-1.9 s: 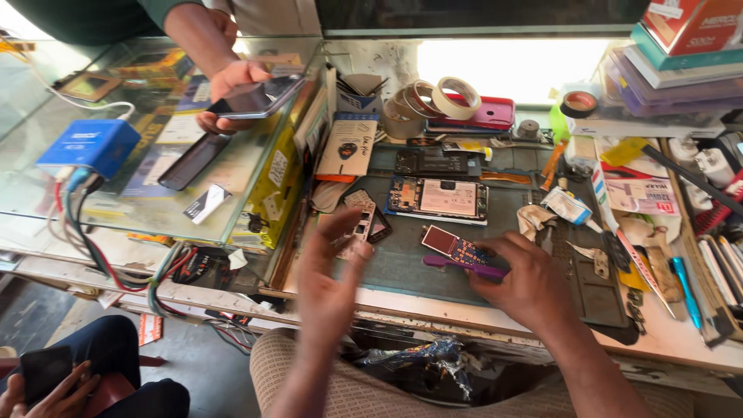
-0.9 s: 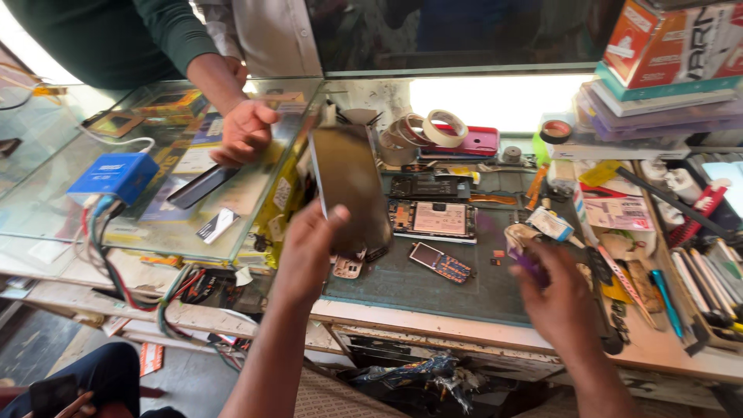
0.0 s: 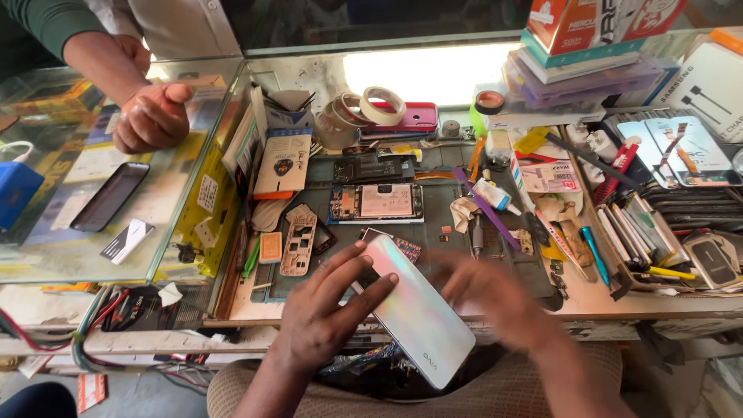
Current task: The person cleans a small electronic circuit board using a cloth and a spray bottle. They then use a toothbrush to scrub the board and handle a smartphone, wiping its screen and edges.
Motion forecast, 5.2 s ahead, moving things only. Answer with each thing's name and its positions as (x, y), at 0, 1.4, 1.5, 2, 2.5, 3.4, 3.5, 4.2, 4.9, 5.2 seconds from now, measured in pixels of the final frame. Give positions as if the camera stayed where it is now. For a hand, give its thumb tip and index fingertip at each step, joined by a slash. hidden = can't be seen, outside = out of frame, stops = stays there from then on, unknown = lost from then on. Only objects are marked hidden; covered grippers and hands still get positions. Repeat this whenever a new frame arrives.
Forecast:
smartphone with pearly white back: (412, 310) (411, 316) (410, 318) (411, 321) (419, 319) (421, 320) (417, 320) (412, 323) (401, 321) (410, 326)
left hand: (363, 301)/(389, 279) (401, 303)/(383, 262) (401, 303)/(383, 261) (389, 289)/(392, 259) (387, 291)/(398, 270) (382, 296)/(383, 281) (378, 297)/(379, 280) (382, 292)/(393, 282) (370, 291)/(379, 277) (378, 295)/(383, 275)
right hand: (463, 284)/(441, 293) (445, 338)/(397, 324) (441, 340)/(402, 327) (446, 313)/(396, 315) (460, 303)/(393, 314) (459, 304)/(393, 313) (460, 307)/(392, 316) (450, 307)/(383, 319) (417, 330)/(393, 322) (434, 329)/(403, 336)

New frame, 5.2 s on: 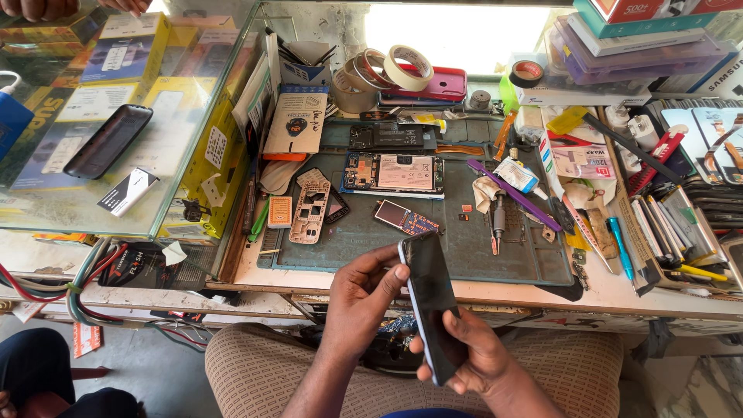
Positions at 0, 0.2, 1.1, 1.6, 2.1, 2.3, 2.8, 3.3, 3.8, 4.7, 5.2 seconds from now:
smartphone with pearly white back: (433, 305) (431, 313) (449, 272) (524, 262) (509, 229) (613, 196) outside (738, 134) (724, 147) stops
small blue circuit board with screen: (406, 219) (406, 219) (406, 219) (406, 219) (406, 219) (406, 219) (406, 219) (406, 219) (406, 219) (397, 246) (397, 251)
left hand: (402, 270)/(406, 249) (409, 277)/(403, 234) (396, 275)/(384, 218) (400, 271)/(407, 256) (373, 256)/(376, 247) (365, 239)/(367, 233) (380, 254)/(381, 245) (381, 253)/(381, 247) (381, 257)/(380, 248) (387, 263)/(365, 210) (391, 266)/(382, 226)
right hand: (453, 309)/(419, 313) (452, 314)/(421, 322) (453, 335)/(449, 256) (574, 265)/(473, 268) (485, 281)/(526, 214) (572, 246)/(645, 189) (722, 195)/outside (687, 168)/outside (667, 174)/(716, 136) (409, 265)/(415, 228) (408, 272)/(419, 235)

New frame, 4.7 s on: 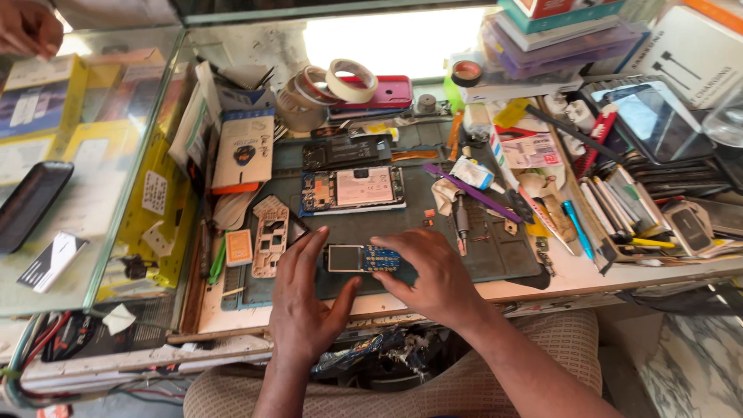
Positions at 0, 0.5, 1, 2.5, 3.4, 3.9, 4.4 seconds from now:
small blue circuit board with screen: (363, 259) (364, 264) (363, 263) (365, 254) (375, 242) (368, 240) (369, 240)
left hand: (355, 280)/(323, 230) (360, 281)/(345, 242) (357, 281)/(342, 236) (351, 274)/(330, 225) (357, 274)/(336, 229) (349, 285)/(338, 248) (332, 278)/(331, 266)
right hand: (378, 277)/(378, 240) (378, 284)/(383, 246) (376, 284)/(383, 244) (387, 261)/(387, 244) (389, 258)/(388, 223) (386, 262)/(384, 235) (385, 265)/(386, 242)

